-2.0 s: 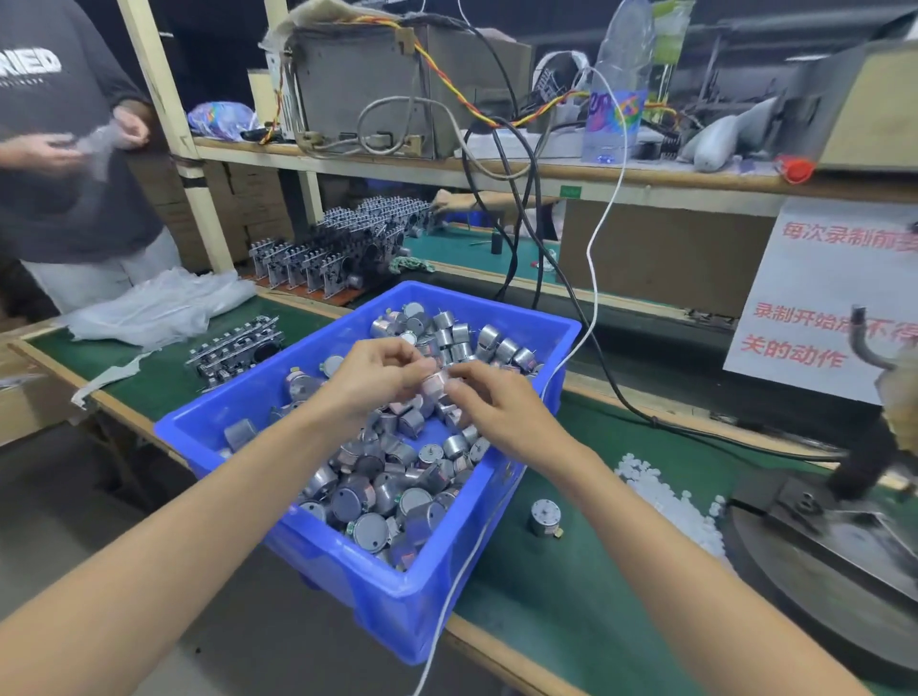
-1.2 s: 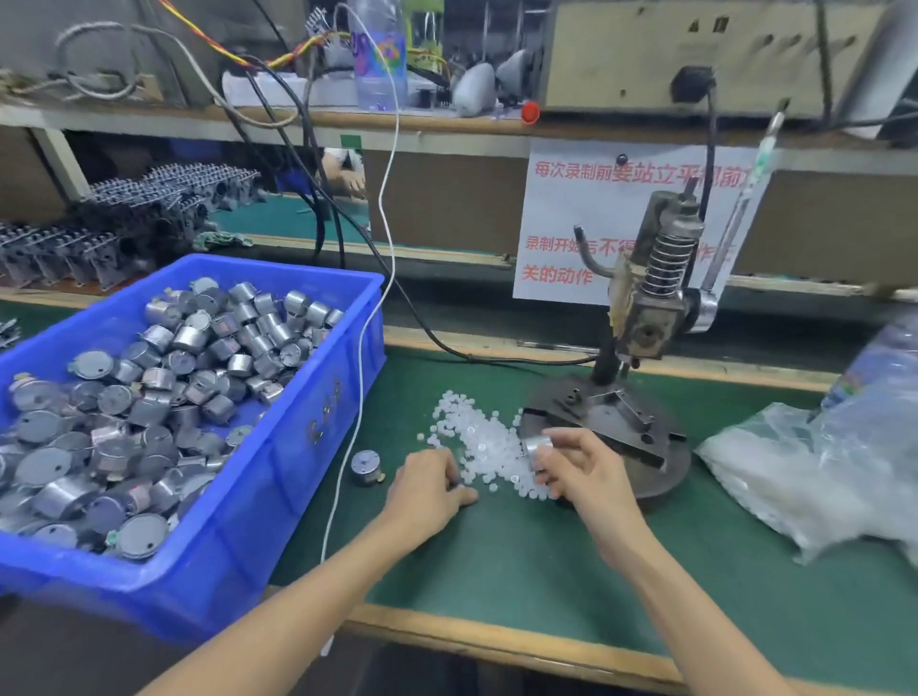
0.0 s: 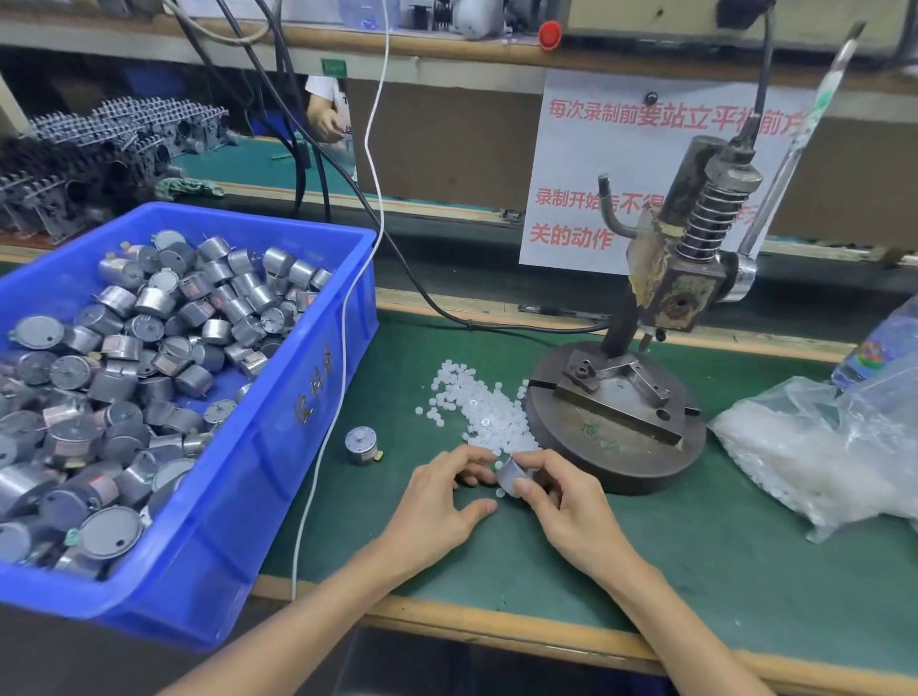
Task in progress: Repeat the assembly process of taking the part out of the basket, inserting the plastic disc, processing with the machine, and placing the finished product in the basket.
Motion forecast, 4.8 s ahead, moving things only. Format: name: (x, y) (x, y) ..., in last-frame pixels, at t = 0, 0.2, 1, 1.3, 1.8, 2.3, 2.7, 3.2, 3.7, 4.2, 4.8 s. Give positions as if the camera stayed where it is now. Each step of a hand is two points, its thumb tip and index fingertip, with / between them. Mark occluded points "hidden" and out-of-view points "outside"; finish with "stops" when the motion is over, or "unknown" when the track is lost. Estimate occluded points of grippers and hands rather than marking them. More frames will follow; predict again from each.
small silver cylindrical motor: (512, 476) (510, 478) (517, 477) (587, 424) (624, 379) (626, 377) (627, 377) (627, 376) (623, 382) (709, 502) outside
small white plastic disc: (498, 465) (499, 465) (563, 434) (589, 421) (625, 374) (627, 373) (628, 373) (628, 373) (623, 379) (709, 500) outside
metal hand press lever: (799, 144) (799, 144) (799, 144) (799, 144) (799, 144) (789, 153) outside (914, 218) (796, 163) stops
left hand: (495, 502)/(498, 458) (491, 500)/(506, 456) (506, 485)/(514, 466) (604, 438)/(603, 407) (633, 382)/(624, 353) (640, 382)/(623, 356) (638, 383)/(622, 356) (636, 383)/(621, 357) (632, 392)/(620, 366) (730, 529)/(722, 498) outside
right hand: (516, 480)/(508, 467) (514, 482)/(507, 470) (514, 482)/(504, 473) (599, 429)/(588, 412) (696, 433)/(693, 408) (829, 88)/(830, 74) (914, 182)/outside (909, 191)/(898, 195) (757, 337)/(753, 305) (717, 493)/(692, 488) outside

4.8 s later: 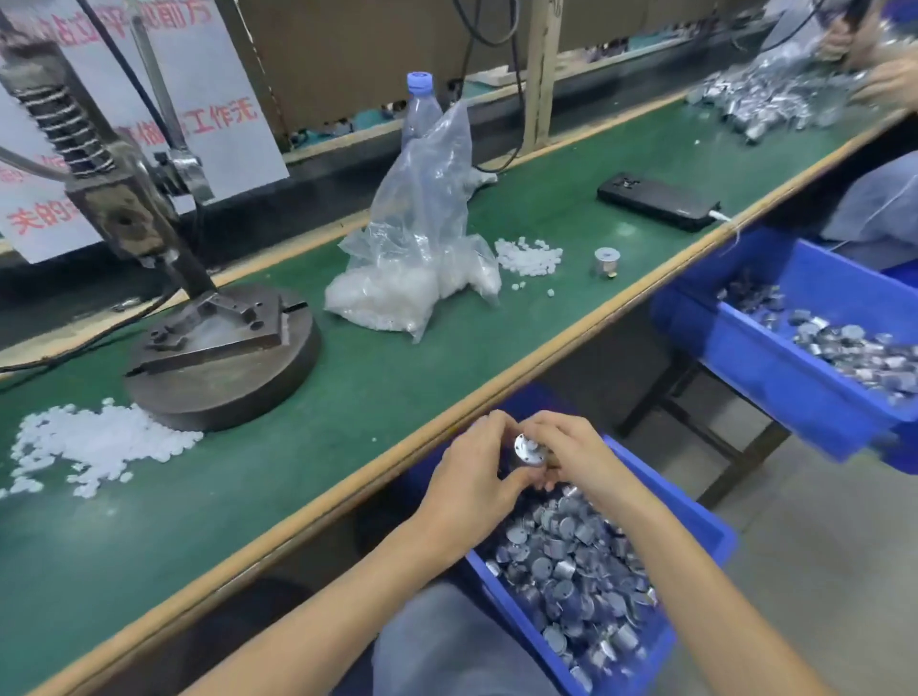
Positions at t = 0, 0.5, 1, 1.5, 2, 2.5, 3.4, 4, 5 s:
small silver cylindrical motor: (529, 451) (581, 507) hidden hidden hidden hidden hidden hidden hidden
small silver cylindrical motor: hidden hidden hidden hidden hidden hidden hidden outside (130, 451)
left hand: (542, 470)/(527, 444) (533, 486)/(534, 485) (514, 436)/(509, 440) (277, 339)/(255, 343) outside outside outside outside (73, 488)/(86, 490)
right hand: (524, 431)/(511, 445) (581, 509)/(581, 519) (557, 379)/(558, 400) (298, 294)/(313, 319) outside outside outside outside (124, 453)/(109, 439)

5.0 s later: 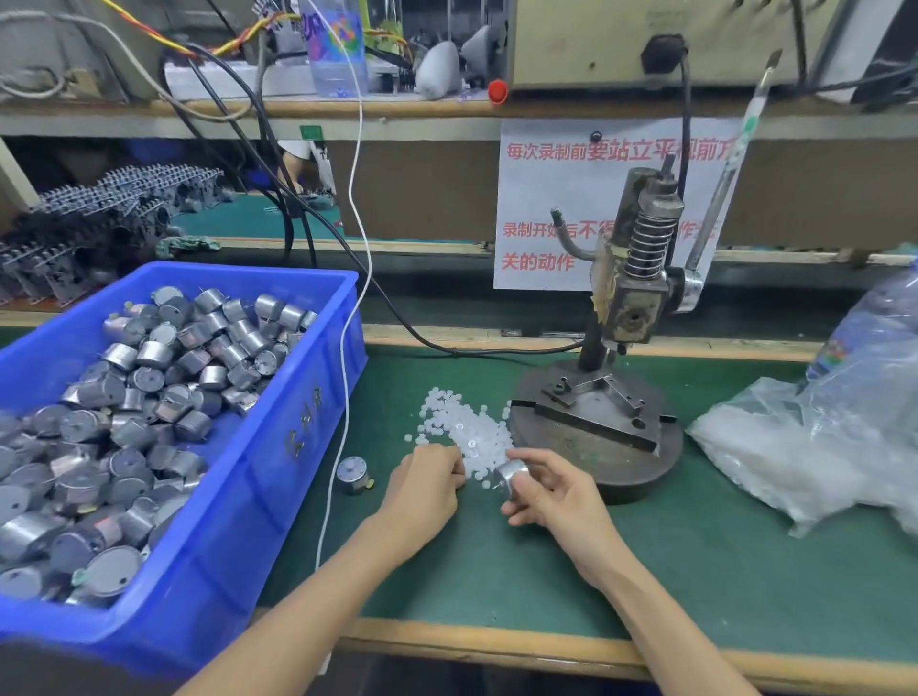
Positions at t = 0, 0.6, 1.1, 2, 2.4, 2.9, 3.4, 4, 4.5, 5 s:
small silver cylindrical motor: (512, 475) (485, 477) (480, 479) (471, 484) (475, 480) (486, 474) (482, 479) (473, 479) (482, 484) (490, 489)
left hand: (452, 468)/(457, 474) (461, 474)/(469, 482) (464, 489)/(466, 457) (468, 489)/(472, 472) (468, 489)/(470, 472) (474, 489)/(474, 488) (475, 493)/(479, 483) (469, 474)/(479, 457) (470, 477)/(476, 469) (476, 508)/(486, 459)
right hand: (510, 475)/(502, 455) (486, 477)/(482, 469) (483, 477)/(479, 466) (477, 489)/(469, 474) (477, 487)/(470, 475) (492, 473)/(486, 463) (491, 477)/(485, 467) (476, 487)/(467, 477) (473, 491)/(463, 484) (481, 483)/(475, 478)

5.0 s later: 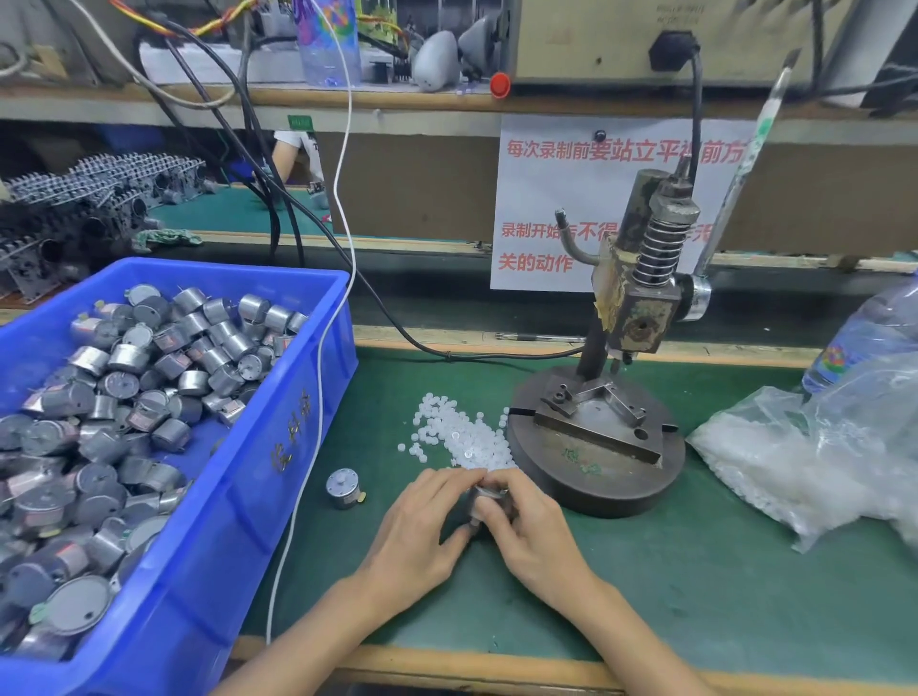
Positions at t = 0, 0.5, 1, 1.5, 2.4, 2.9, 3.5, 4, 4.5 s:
small silver cylindrical motor: (489, 504) (566, 443) (599, 400) (602, 398) (603, 398) (602, 398) (602, 397) (674, 514) outside
small white plastic disc: hidden (566, 439) (599, 396) (602, 394) (604, 393) (602, 395) (602, 392) (674, 513) outside
metal hand press lever: (746, 165) (746, 165) (746, 165) (746, 165) (837, 241) (834, 245) (755, 168) stops
left hand: (473, 523)/(484, 472) (584, 455)/(560, 439) (606, 403)/(583, 381) (615, 405)/(592, 374) (615, 401)/(592, 372) (613, 401)/(591, 372) (612, 399)/(593, 369) (668, 542)/(664, 503) outside
right hand: (479, 498)/(473, 492) (578, 438)/(570, 436) (614, 401)/(613, 409) (746, 253)/(730, 240) (814, 232)/(822, 229) (796, 245)/(808, 229) (717, 325)/(714, 293) (680, 513)/(668, 494) outside/(844, 685)

